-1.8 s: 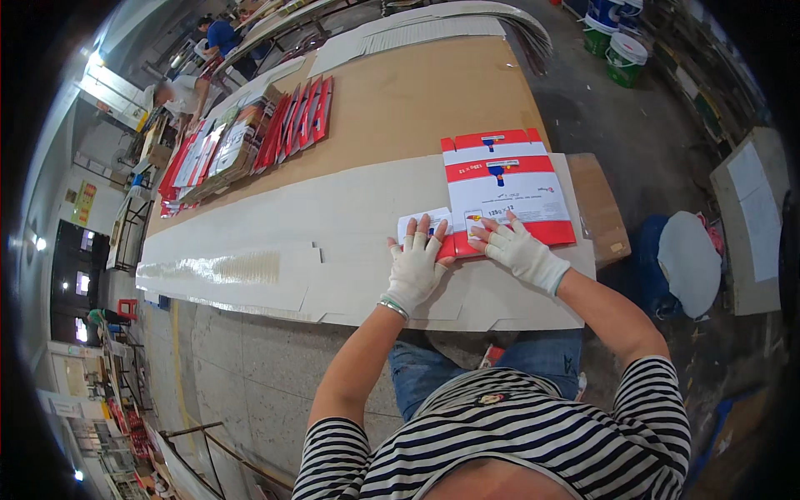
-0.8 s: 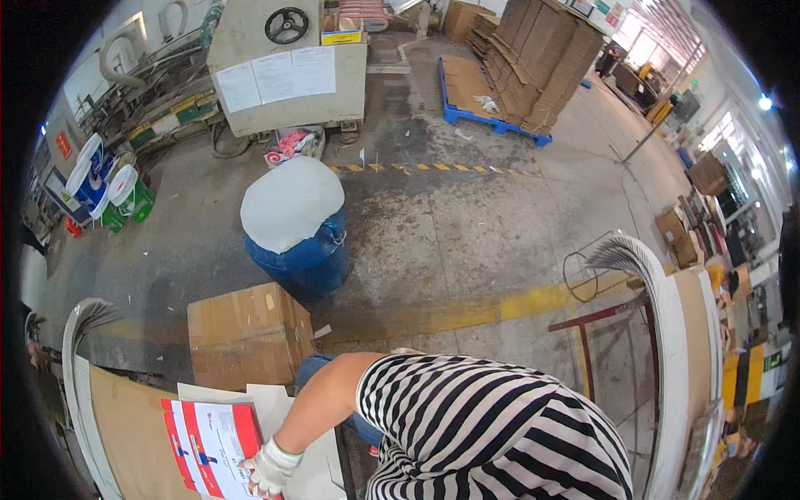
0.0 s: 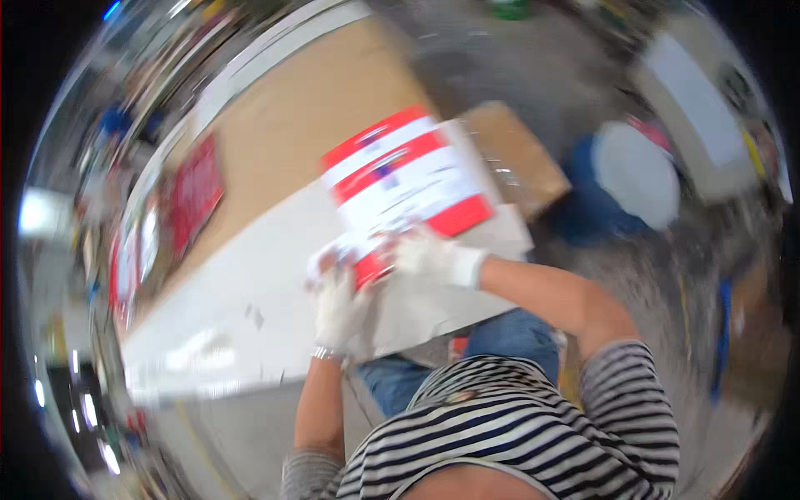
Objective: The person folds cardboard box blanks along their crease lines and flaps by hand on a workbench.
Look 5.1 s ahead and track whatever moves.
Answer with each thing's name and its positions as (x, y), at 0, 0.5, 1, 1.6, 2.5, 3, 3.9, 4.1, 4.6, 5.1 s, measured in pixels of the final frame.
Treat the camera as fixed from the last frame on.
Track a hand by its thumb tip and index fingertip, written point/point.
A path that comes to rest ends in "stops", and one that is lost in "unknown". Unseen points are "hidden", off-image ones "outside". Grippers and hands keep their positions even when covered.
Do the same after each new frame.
red and white cardboard box blank: (400, 194) (407, 194) (406, 190) (406, 187) (402, 191) (296, 167) (215, 165) stops
red and white cardboard box blank: hidden hidden hidden hidden (298, 274) (298, 274) (298, 274) (298, 274) (364, 279) (376, 276)
left hand: (369, 287)/(347, 259) (378, 275)/(349, 247) (377, 265)/(353, 239) (381, 285)/(353, 236) (341, 224)/(348, 227) (315, 261)/(312, 242) (328, 326)/(324, 328) (323, 318)/(321, 322) (316, 316)/(315, 316) (365, 321)/(359, 297)
right hand: (404, 269)/(387, 261) (421, 264)/(391, 255) (420, 258)/(391, 252) (422, 257)/(392, 251) (460, 287)/(449, 273) (376, 232)/(387, 191) (232, 180)/(232, 162) (368, 221)/(337, 198) (551, 269)/(528, 260) (557, 237)/(536, 227)

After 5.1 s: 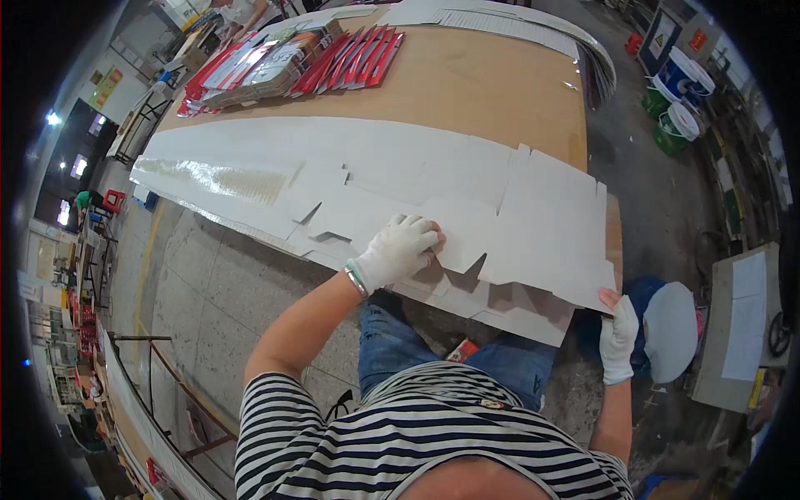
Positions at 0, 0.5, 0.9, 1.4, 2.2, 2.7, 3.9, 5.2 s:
red and white cardboard box blank: (481, 231) (530, 228) (536, 213) (555, 216) (505, 142) (490, 145) (496, 187) (493, 188)
left hand: (426, 261)/(438, 239) (467, 245)/(473, 230) (476, 236)/(484, 231) (496, 245)/(506, 215) (466, 239)/(474, 215) (429, 258)/(442, 213) (417, 230)/(420, 198) (370, 196)/(343, 188)
right hand: (606, 313)/(602, 293) (571, 316)/(586, 297) (568, 266)/(596, 254) (572, 234)/(599, 215) (488, 222)/(499, 197) (525, 198)/(514, 189) (539, 258)/(532, 221) (462, 254)/(459, 219)

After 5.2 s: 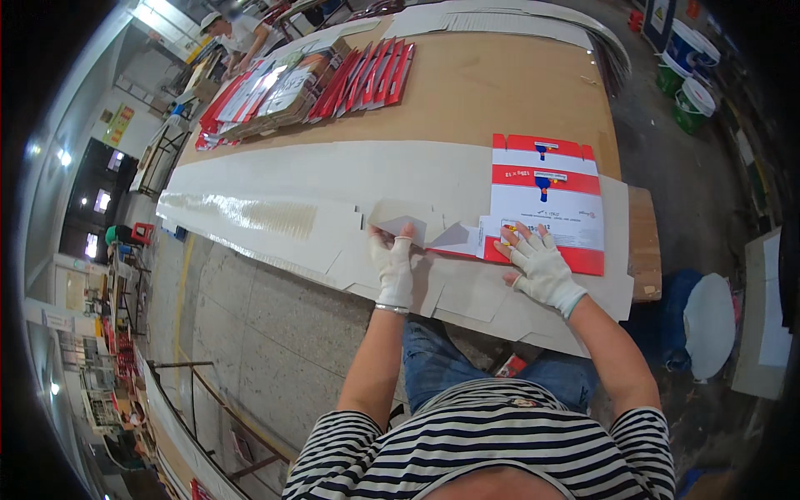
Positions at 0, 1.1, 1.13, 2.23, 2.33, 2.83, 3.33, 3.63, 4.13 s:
red and white cardboard box blank: (531, 210) (543, 210) (543, 209) (535, 208) (544, 202) (478, 127) (439, 64) (403, 74) (403, 74)
red and white cardboard box blank: hidden hidden hidden hidden (455, 221) (455, 221) (455, 221) (455, 221) (500, 271)
left hand: (407, 227)/(378, 219) (474, 263)/(477, 228) (475, 263)/(478, 228) (485, 202)/(474, 188) (496, 198)/(484, 186) (510, 230)/(493, 184) (468, 287)/(464, 247) (466, 295)/(461, 254) (443, 282)/(442, 249)
right hand: (505, 278)/(499, 242) (518, 266)/(500, 246) (518, 266)/(501, 246) (539, 287)/(525, 256) (551, 302)/(549, 285) (550, 219)/(568, 194) (465, 72)/(465, 67) (433, 93)/(437, 83) (610, 359)/(589, 321)

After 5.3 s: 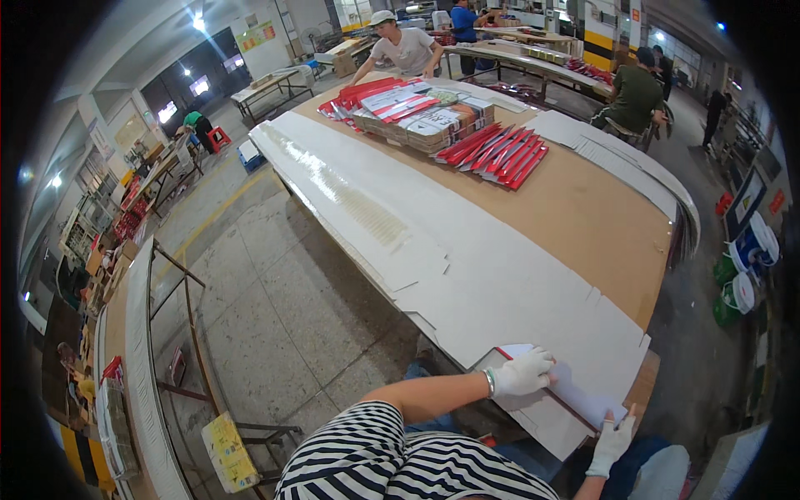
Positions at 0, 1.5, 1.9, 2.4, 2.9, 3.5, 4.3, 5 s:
red and white cardboard box blank: (544, 350) (580, 298) (600, 316) (600, 362) (574, 325) (577, 332) stops
left hand: (548, 382)/(547, 377) (544, 387)/(552, 350) (474, 340)/(482, 328) (501, 321)/(504, 317) (512, 340)/(519, 307) (455, 331)/(463, 308) (459, 339)/(479, 313) (479, 301)/(463, 256)
right hand: (608, 414)/(637, 404) (586, 364)/(591, 338) (609, 388)/(615, 360) (610, 400)/(627, 374) (567, 390)/(576, 360) (538, 377)/(547, 344) stops

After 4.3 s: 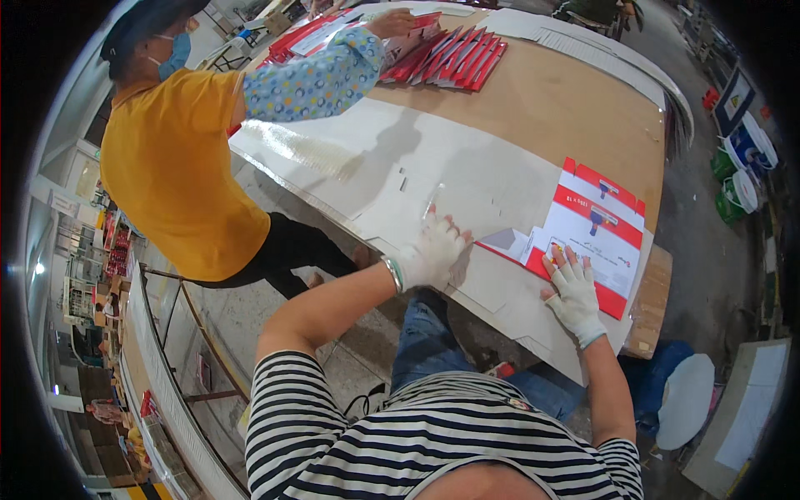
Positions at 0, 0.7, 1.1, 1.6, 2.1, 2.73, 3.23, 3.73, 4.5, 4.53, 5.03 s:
red and white cardboard box blank: (581, 240) (578, 239) (579, 237) (582, 235) (593, 240) (591, 240) (589, 240) (588, 236) (524, 153) (527, 150) (497, 58)
left hand: (447, 266)/(464, 232) (461, 219)/(431, 174) (449, 216)/(403, 182) (475, 214)/(463, 191) (499, 254)/(522, 224) (512, 265)/(526, 232) (511, 264)/(520, 230) (546, 214)/(538, 195) (496, 244)/(488, 207) (490, 249)/(484, 212) (481, 279)/(486, 232)

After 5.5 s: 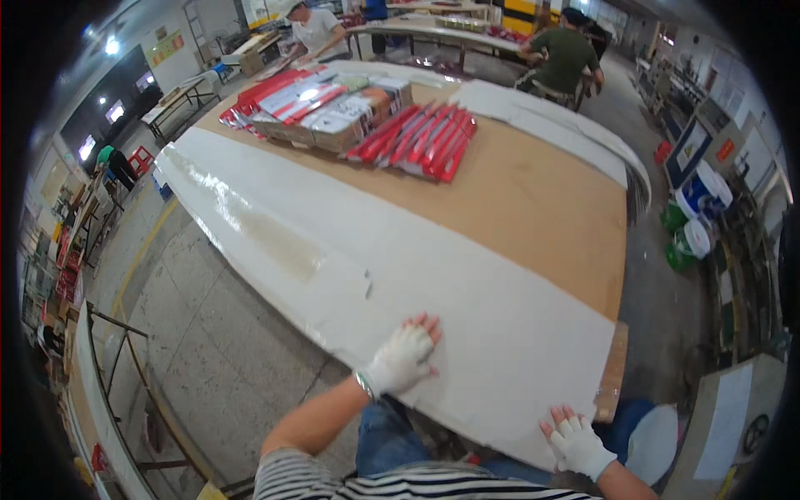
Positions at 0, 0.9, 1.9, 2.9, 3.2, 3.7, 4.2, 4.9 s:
red and white cardboard box blank: (494, 350) (501, 329) (509, 324) (521, 278) (544, 305) (531, 302) (525, 299) (520, 307)
left hand: (434, 370)/(436, 328) (463, 378)/(461, 370) (513, 395)/(522, 360) (513, 390)/(518, 354) (439, 363)/(449, 326) (429, 352)/(443, 349) (466, 349)/(469, 315) (394, 350)/(407, 311)
right hand: (556, 453)/(545, 418) (590, 433)/(590, 418) (600, 386)/(623, 367) (555, 364)/(556, 336) (595, 353)/(603, 324) (572, 376)/(573, 351) (535, 381)/(537, 352) unknown

